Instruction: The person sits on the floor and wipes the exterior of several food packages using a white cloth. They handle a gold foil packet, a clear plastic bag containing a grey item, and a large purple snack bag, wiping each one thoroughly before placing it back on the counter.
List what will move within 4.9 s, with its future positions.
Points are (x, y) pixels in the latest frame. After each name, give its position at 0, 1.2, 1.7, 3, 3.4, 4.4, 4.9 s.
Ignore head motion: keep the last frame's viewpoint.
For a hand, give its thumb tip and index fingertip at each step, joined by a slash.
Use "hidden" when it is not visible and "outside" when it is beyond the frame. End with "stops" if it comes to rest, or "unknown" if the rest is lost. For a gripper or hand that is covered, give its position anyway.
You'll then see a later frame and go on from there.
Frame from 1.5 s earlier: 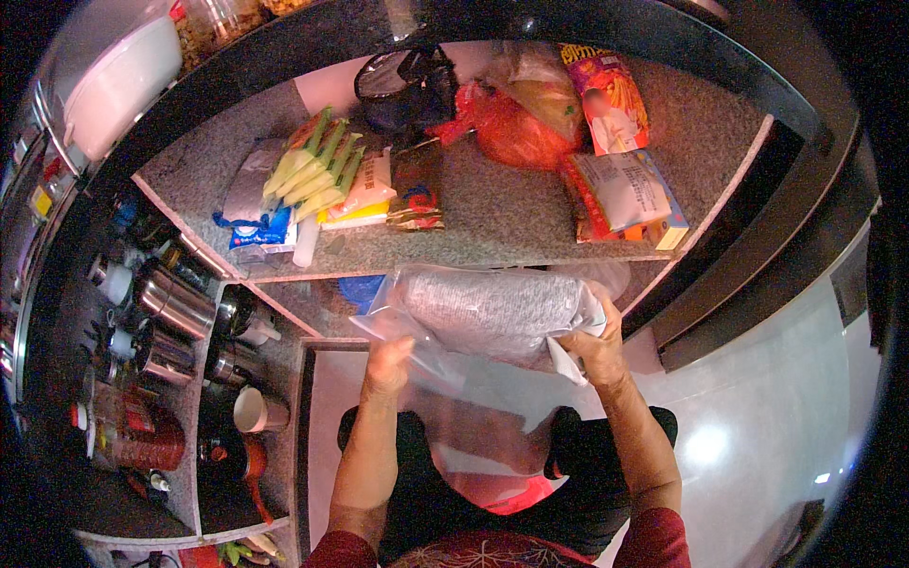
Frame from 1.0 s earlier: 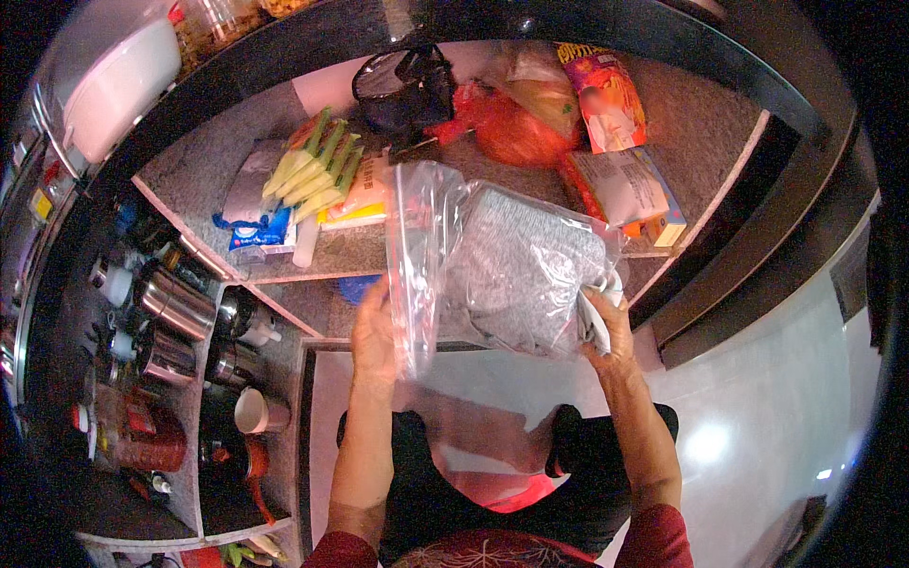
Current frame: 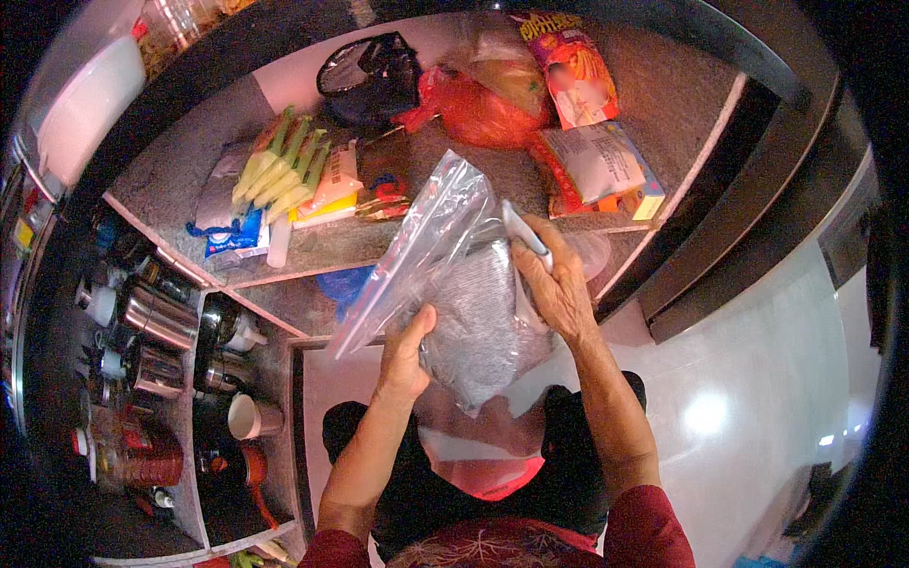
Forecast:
clear zip bag with grey contents: (457, 295) (437, 266) (448, 282) (413, 273) (425, 269) (492, 239) (420, 291)
white cloth: (524, 241) (426, 356) (443, 281) (518, 292) (517, 327) (563, 297) (453, 358)
left hand: (428, 307)/(433, 288) (382, 290)/(413, 280) (402, 295)/(432, 278) (338, 291)/(371, 261) (349, 282)/(384, 259) (364, 295)/(389, 282) (394, 330)/(414, 299)
right hand: (522, 252)/(525, 225) (466, 382)/(436, 351) (464, 309)/(446, 273) (517, 277)/(513, 265) (491, 292)/(490, 273) (539, 294)/(550, 269) (484, 381)/(465, 354)

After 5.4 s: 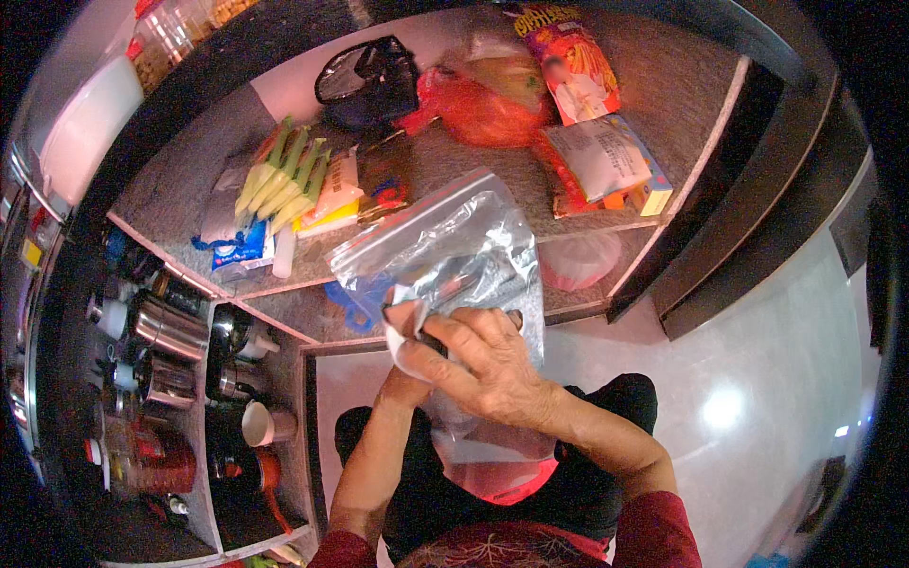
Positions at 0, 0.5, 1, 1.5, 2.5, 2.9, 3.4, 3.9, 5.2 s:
clear zip bag with grey contents: (457, 281) (470, 340) (475, 369) (467, 358) (452, 304) (467, 293) (473, 303) (469, 322) (469, 314)
white cloth: (406, 332) (530, 278) (464, 295) (546, 387) (486, 314) (422, 294) (544, 300) (546, 297) (553, 236)
left hand: (455, 344)/(439, 281) (470, 393)/(472, 315) (476, 387)/(472, 325) (463, 372)/(452, 329) (434, 317)/(421, 292) (431, 319)/(429, 321) (427, 332)/(428, 319) (431, 339)/(441, 314) (453, 341)/(434, 303)
right hand: (449, 364)/(425, 343) (537, 264)/(529, 240) (495, 326)/(472, 311) (509, 383)/(509, 347) (472, 343)/(469, 301) (451, 319)/(443, 300) (528, 281)/(527, 263) (539, 285)/(527, 279) (565, 251)/(568, 226)

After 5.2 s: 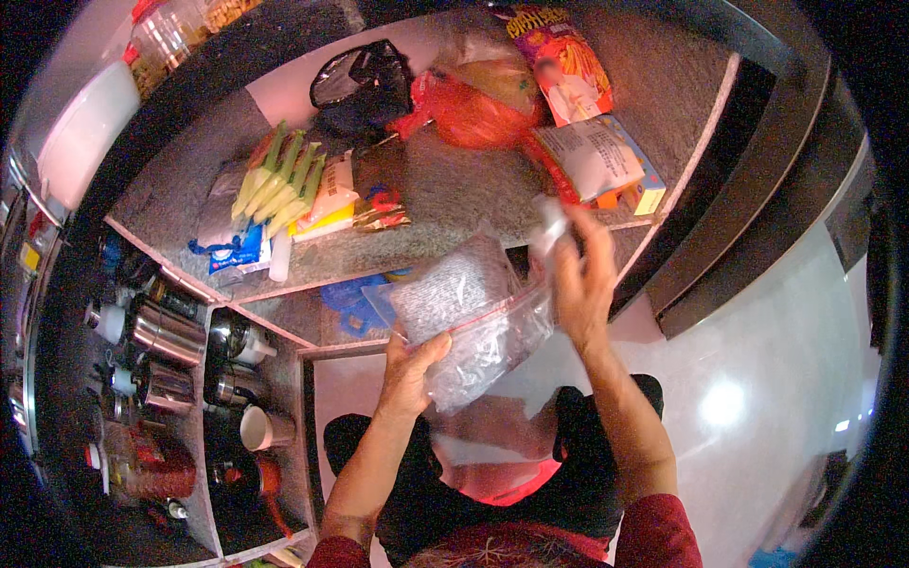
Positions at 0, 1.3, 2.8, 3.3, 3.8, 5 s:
clear zip bag with grey contents: (463, 315) (465, 315) (449, 332) (491, 357) (483, 359) (436, 277)
white cloth: (545, 236) (457, 326) (474, 303) (521, 280) (516, 292) (522, 302)
left hand: (448, 342)/(428, 306) (443, 336)/(437, 306) (478, 357)/(459, 324) (484, 380)/(481, 337) (454, 376)/(452, 334) (412, 308)/(408, 287)
right hand: (558, 250)/(560, 225) (488, 320)/(473, 305) (475, 324)/(470, 271) (532, 301)/(526, 246) (521, 299)/(509, 283) (482, 344)/(488, 293)

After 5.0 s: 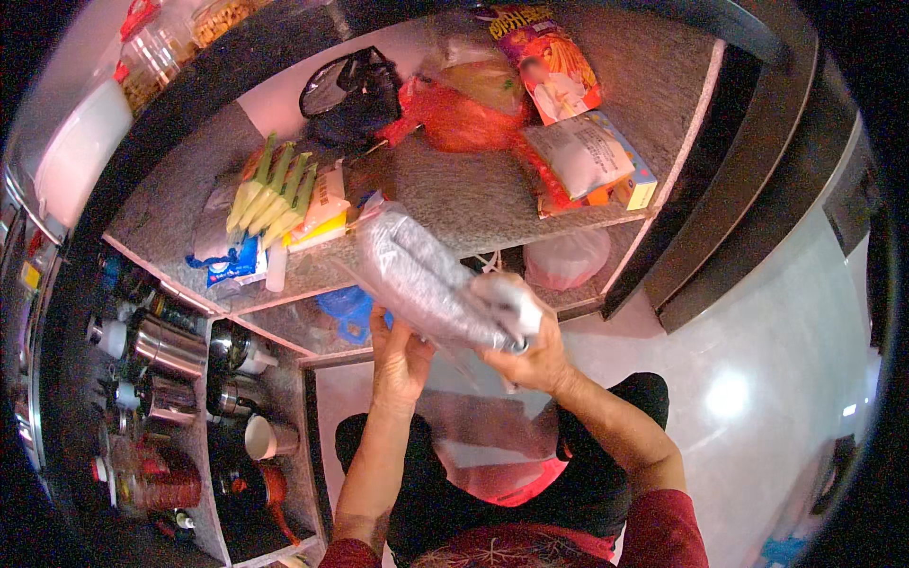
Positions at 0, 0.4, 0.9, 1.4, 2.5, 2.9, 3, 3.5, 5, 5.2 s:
clear zip bag with grey contents: (426, 281) (423, 289) (446, 310) (382, 291) (377, 264) (252, 220) (219, 219) (224, 207) (215, 203) (215, 203)
white cloth: (511, 302) (432, 371) (495, 244) (434, 323) (475, 304) (442, 295) (439, 298) (466, 284) (641, 244) (631, 237)
left hand: (405, 313)/(401, 293) (374, 336)/(408, 309) (438, 346)/(441, 315) (364, 324)/(385, 299) (392, 317)/(394, 297) (259, 263)/(265, 247) (218, 229)/(228, 219) (214, 196)/(222, 199) (545, 202)/(534, 215) (528, 213)/(521, 220)
right hand: (473, 347)/(477, 295) (453, 378)/(419, 353) (513, 275)/(509, 231) (467, 342)/(446, 309) (436, 299)/(452, 280) (413, 309)/(413, 300) (410, 305)/(410, 293) (430, 302)/(442, 286) (630, 223)/(615, 232) (621, 219)/(607, 229)

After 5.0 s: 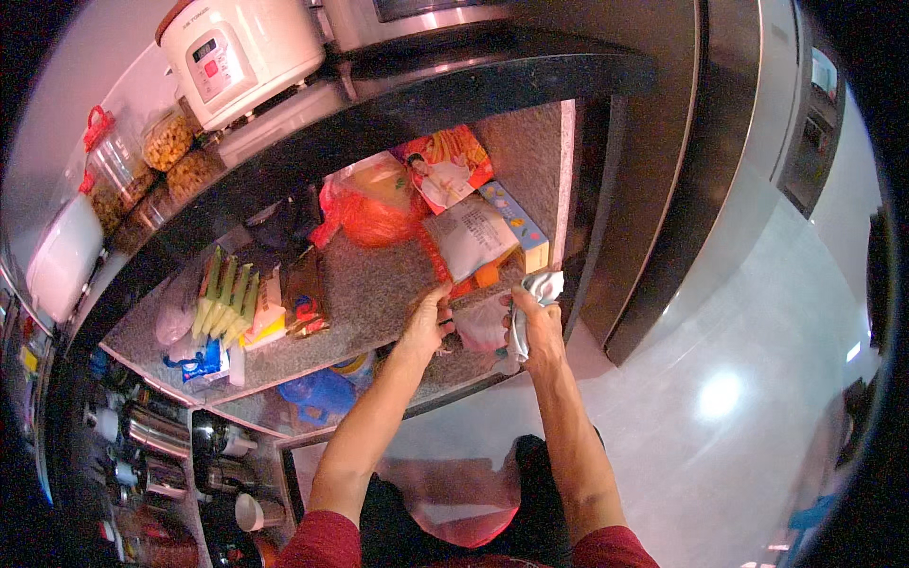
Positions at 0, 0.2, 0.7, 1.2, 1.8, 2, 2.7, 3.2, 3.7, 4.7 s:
white cloth: (533, 305) (525, 299) (512, 303) (523, 305) (528, 304) (535, 299) (471, 343) (403, 367) (405, 299) (346, 330)
large purple and orange snack bag: (447, 165) (447, 165) (447, 165) (472, 176) (461, 169) (420, 185) (376, 372) (359, 376) (364, 394) (377, 399)
left hand: (449, 282)/(442, 295) (433, 296)/(431, 302) (418, 243)/(410, 238) (434, 181)/(424, 175) (394, 154)/(402, 147) (356, 191)/(369, 175) (354, 404)/(369, 383) (379, 409)/(381, 394) (393, 431)/(389, 401) (408, 444)/(400, 406)
right hand: (517, 289)/(507, 299) (510, 287)/(502, 297) (490, 293)/(492, 304) (491, 303)/(491, 305) (496, 300)/(494, 309) (515, 292)/(509, 298) (444, 380)/(433, 367) (401, 381)/(398, 335) (417, 318)/(420, 290) (372, 353)/(368, 336)

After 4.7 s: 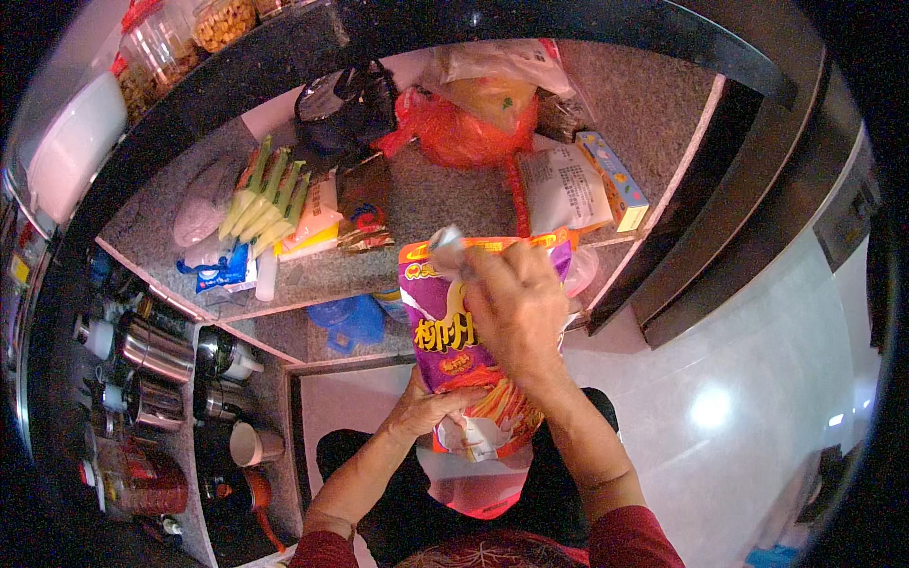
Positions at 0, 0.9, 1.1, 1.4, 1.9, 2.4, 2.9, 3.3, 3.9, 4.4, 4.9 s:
white cloth: (449, 248) (525, 247) (519, 257) (458, 282) (412, 342) (436, 299) (498, 253) (535, 242) (406, 354) (413, 325) (499, 273)
large purple and orange snack bag: (476, 341) (467, 338) (466, 335) (474, 334) (479, 340) (461, 334) (455, 322) (468, 334) (454, 306) (443, 318) (435, 313)
left hand: (479, 396)/(471, 349) (469, 392)/(458, 344) (463, 392)/(452, 341) (469, 392)/(460, 344) (475, 392)/(465, 352) (462, 382)/(451, 342) (461, 382)/(443, 329) (466, 386)/(450, 330) (439, 374)/(426, 331) (452, 376)/(445, 334) (438, 377)/(426, 336)
right hand: (476, 282)/(478, 261) (532, 273)/(536, 252) (538, 271)/(541, 251) (500, 307)/(490, 283) (451, 357)/(429, 333) (455, 334)/(439, 300) (520, 282)/(513, 253) (554, 266)/(550, 238) (445, 371)/(431, 322) (457, 358)/(432, 321) (518, 288)/(511, 263)

